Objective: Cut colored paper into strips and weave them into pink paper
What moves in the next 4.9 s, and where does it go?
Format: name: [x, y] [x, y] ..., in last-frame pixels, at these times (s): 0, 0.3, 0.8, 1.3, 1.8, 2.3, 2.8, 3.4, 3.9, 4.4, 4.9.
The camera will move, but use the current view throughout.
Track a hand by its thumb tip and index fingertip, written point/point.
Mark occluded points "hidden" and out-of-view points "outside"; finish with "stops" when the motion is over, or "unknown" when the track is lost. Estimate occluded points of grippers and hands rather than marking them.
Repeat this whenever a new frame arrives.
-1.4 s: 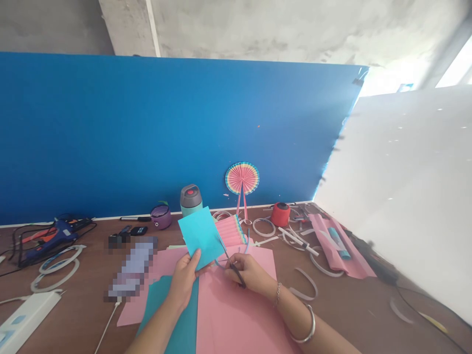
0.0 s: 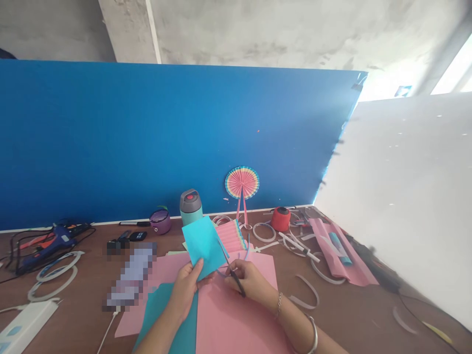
small turquoise paper sheet: [205, 247] [204, 248] [201, 253] [205, 256] [206, 255] [206, 255] [206, 255] [208, 257] [208, 258] stops
left hand: [207, 258]/[212, 259] [207, 260]/[212, 260] [203, 259]/[210, 257] [207, 261]/[214, 264] [207, 261]/[214, 262] [208, 261]/[214, 263] [208, 261]/[215, 265] [210, 263]/[217, 265] stops

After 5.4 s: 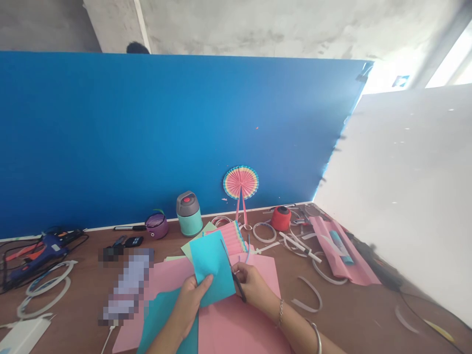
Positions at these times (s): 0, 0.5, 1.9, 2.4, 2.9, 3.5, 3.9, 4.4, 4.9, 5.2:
small turquoise paper sheet: [212, 267] [213, 268] [217, 272] [218, 274] [218, 275] [220, 278] [216, 274] [188, 257] stops
black-handled scissors: [234, 272] [234, 271] [236, 270] [236, 269] [236, 269] [237, 269] [237, 269] [231, 279] stops
thin turquoise paper strip: hidden hidden hidden hidden hidden hidden [230, 251] [256, 276] stops
left hand: [215, 274]/[222, 272] [215, 274]/[222, 272] [219, 277]/[226, 280] [221, 280]/[228, 282] [221, 281]/[228, 283] [222, 283]/[224, 289] [220, 280]/[225, 277] [198, 262]/[199, 262] stops
right hand: [230, 287]/[230, 280] [230, 286]/[231, 281] [228, 283]/[229, 277] [229, 282]/[229, 276] [229, 282]/[229, 276] [229, 281]/[230, 276] [228, 279]/[231, 276] [229, 297]/[229, 292] stops

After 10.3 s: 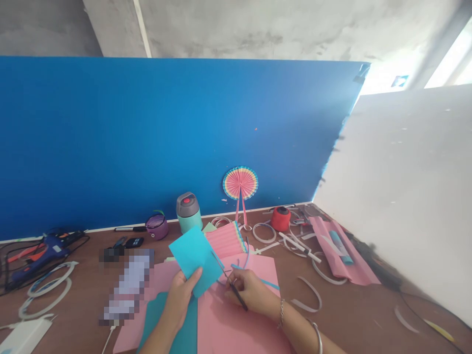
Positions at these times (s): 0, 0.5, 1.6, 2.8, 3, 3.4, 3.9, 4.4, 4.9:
left hand: [205, 266]/[208, 261] [205, 265]/[208, 260] [206, 266]/[209, 260] [209, 269]/[213, 266] [209, 269]/[213, 266] [209, 270]/[213, 269] [210, 270]/[214, 272] stops

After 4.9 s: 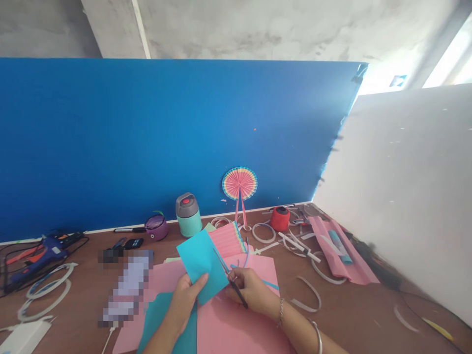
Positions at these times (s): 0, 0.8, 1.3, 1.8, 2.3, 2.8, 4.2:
small turquoise paper sheet: [203, 265] [204, 267] [206, 269] [207, 269] [208, 270] stops
left hand: [211, 272]/[216, 271] [213, 274]/[218, 273] [214, 276]/[219, 276] [215, 276]/[220, 275] [216, 277]/[221, 278] [218, 278]/[222, 282] [210, 272]/[213, 288]

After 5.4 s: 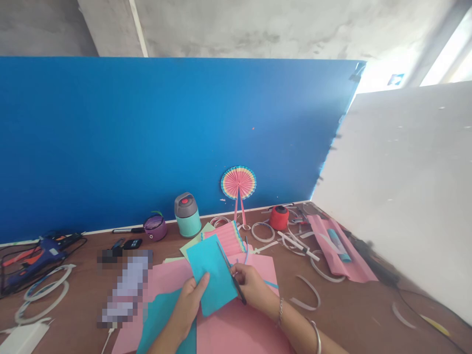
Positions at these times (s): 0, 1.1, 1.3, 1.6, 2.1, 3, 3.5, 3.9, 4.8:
small turquoise paper sheet: [212, 274] [214, 277] [213, 277] [214, 276] [215, 279] [217, 282] [203, 272] [191, 266] [270, 245]
black-handled scissors: [233, 275] [234, 275] [234, 275] [234, 275] [235, 275] [236, 274] [246, 259] [276, 241] [284, 233]
left hand: [212, 273]/[214, 289] [213, 274]/[211, 293] [214, 274]/[208, 295] [213, 275]/[209, 295] [214, 276]/[206, 296] [217, 279]/[218, 296] [204, 267]/[209, 268] [193, 264]/[193, 263] [222, 296]/[231, 280]
right hand: [236, 289]/[233, 284] [232, 287]/[230, 283] [234, 287]/[231, 282] [233, 288]/[231, 283] [231, 287]/[230, 282] [231, 286]/[229, 281] [233, 261]/[236, 261] [268, 238]/[267, 239] [282, 244]/[282, 236]

